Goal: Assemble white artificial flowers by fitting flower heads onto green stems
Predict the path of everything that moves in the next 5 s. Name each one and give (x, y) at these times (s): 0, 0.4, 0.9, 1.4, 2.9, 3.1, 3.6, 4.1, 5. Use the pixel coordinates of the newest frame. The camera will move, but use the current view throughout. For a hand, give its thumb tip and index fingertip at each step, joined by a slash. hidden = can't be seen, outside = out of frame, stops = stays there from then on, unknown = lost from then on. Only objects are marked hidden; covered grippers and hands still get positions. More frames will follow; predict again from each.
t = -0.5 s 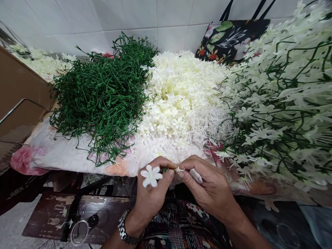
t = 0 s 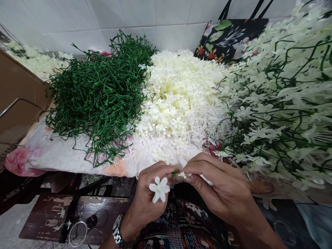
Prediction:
green stem with white flowers: (167, 181) (172, 189) (175, 181) (174, 179) (172, 181) (172, 182) (174, 183) (176, 182) (176, 186)
left hand: (171, 175)/(184, 177) (169, 183)/(176, 190) (166, 184)/(169, 187) (165, 183)/(168, 186) (172, 175)/(177, 185) (172, 174)/(176, 185) (173, 174)/(177, 186) (170, 173)/(170, 186) (174, 175)/(178, 183)
right hand: (188, 173)/(182, 177) (187, 173)/(181, 182) (185, 167)/(179, 177) (181, 167)/(176, 174) (187, 175)/(178, 176) (184, 176)/(179, 176) (184, 173)/(180, 178) (183, 170)/(179, 178) (185, 180)/(178, 178)

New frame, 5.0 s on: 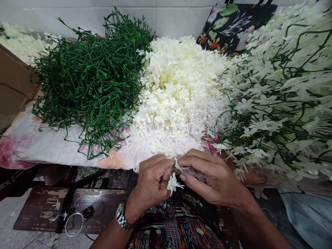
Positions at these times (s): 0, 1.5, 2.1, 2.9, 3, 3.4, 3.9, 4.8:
green stem with white flowers: (174, 178) (174, 176) (176, 173) (166, 172) (167, 172) (169, 170) (161, 171) (163, 174)
left hand: (173, 167)/(176, 175) (166, 167)/(170, 179) (167, 163)/(173, 172) (163, 169)/(167, 177) (163, 170)/(165, 178) (164, 168)/(163, 177) (166, 164)/(169, 175) (167, 165)/(173, 173)
right hand: (183, 172)/(177, 170) (181, 162)/(177, 169) (180, 161)/(177, 168) (176, 161)/(173, 168) (175, 161)/(172, 169) (176, 160)/(171, 167) (180, 167)/(173, 169) (180, 164)/(173, 167)

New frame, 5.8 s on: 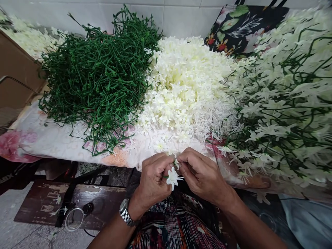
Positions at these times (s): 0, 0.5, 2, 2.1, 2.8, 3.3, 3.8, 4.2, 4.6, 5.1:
green stem with white flowers: (173, 174) (174, 172) (166, 167) (166, 166) (168, 169) (168, 173) (174, 175) (207, 158) hidden hidden
left hand: (172, 164)/(177, 172) (171, 162)/(175, 172) (179, 169)/(172, 178) (180, 168)/(171, 179) (178, 170)/(173, 182) (179, 167)/(179, 178) (176, 167)/(183, 177) (182, 174)/(191, 145) (175, 164)/(186, 150) (157, 149)/(166, 150)
right hand: (181, 161)/(179, 169) (181, 160)/(178, 166) (184, 165)/(180, 172) (185, 165)/(179, 172) (184, 168)/(177, 174) (193, 170)/(189, 171) (190, 163)/(187, 169) (242, 160)/(238, 166) unknown

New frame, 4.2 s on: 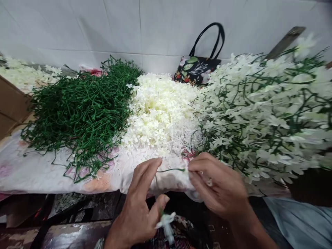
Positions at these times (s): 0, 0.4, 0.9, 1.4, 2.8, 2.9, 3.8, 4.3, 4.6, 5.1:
small white flower head: hidden hidden hidden hidden (151, 175) (152, 176) (165, 182) (164, 174) (163, 175) (161, 175)
left hand: (159, 189)/(161, 161) (153, 180)/(160, 166) (137, 168)/(144, 168) (153, 158)/(160, 160) (151, 171)/(152, 172) (152, 172)/(153, 174) (136, 180)/(142, 182) (137, 164)/(142, 170) (137, 164)/(142, 164) (91, 168)/(102, 164)

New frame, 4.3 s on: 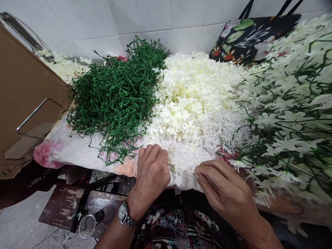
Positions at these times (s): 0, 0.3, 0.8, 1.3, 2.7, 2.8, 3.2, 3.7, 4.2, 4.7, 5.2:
small white flower head: (195, 172) (193, 173) (192, 173) (190, 173) (190, 173) (190, 173) (192, 172) (193, 172) (200, 173) (206, 209) (193, 213)
branched green stem: hidden hidden (126, 152) (133, 151) (156, 154) (155, 153) (160, 160) (162, 156) (161, 162) (196, 194) (195, 187)
branched green stem: hidden hidden hidden hidden (161, 146) (160, 146) (165, 156) stops
left hand: (162, 156)/(167, 163) (163, 157)/(168, 157) (119, 155)/(129, 152) (125, 156)/(133, 146) (169, 171)/(176, 158) (168, 172)/(173, 158) (154, 161)/(161, 159) (160, 163)/(165, 171) (148, 174)/(156, 175) (181, 203)/(196, 205) (190, 186)/(193, 196)
right hand: (199, 172)/(195, 173) (198, 172)/(194, 172) (196, 172)/(192, 172) (194, 172)/(191, 173) (196, 171)/(190, 173) (196, 171)/(190, 173) (197, 171)/(193, 173) (197, 171)/(193, 173) (203, 175)/(200, 176) (205, 203)/(204, 212) (198, 210)/(198, 221)

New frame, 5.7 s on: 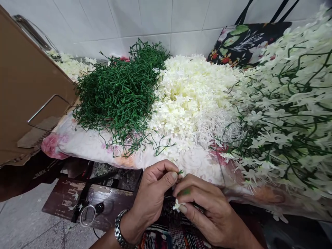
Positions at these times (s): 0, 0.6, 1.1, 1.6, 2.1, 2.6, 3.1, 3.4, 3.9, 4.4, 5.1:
small white flower head: (177, 205) (186, 182) (181, 182) (182, 177) (182, 173) (183, 172) (184, 178) (184, 176) (184, 173) stops
branched green stem: (181, 178) (171, 193) (172, 194) (177, 182) (177, 180) (177, 182) (180, 177) (180, 176) stops
left hand: (182, 172)/(179, 178) (171, 176)/(173, 182) (173, 181)/(178, 188) (176, 175)/(180, 184) (177, 172)/(180, 181) (177, 172)/(181, 180) (176, 174)/(180, 182) (176, 173)/(181, 181) (176, 172)/(182, 181) stops
right hand: (182, 203)/(179, 211) (192, 184)/(188, 188) (190, 184)/(184, 190) (189, 178)/(184, 184) (186, 176)/(183, 182) (186, 176)/(182, 174) (191, 179)/(185, 179) (190, 176)/(183, 179) (188, 174)/(183, 177) stops

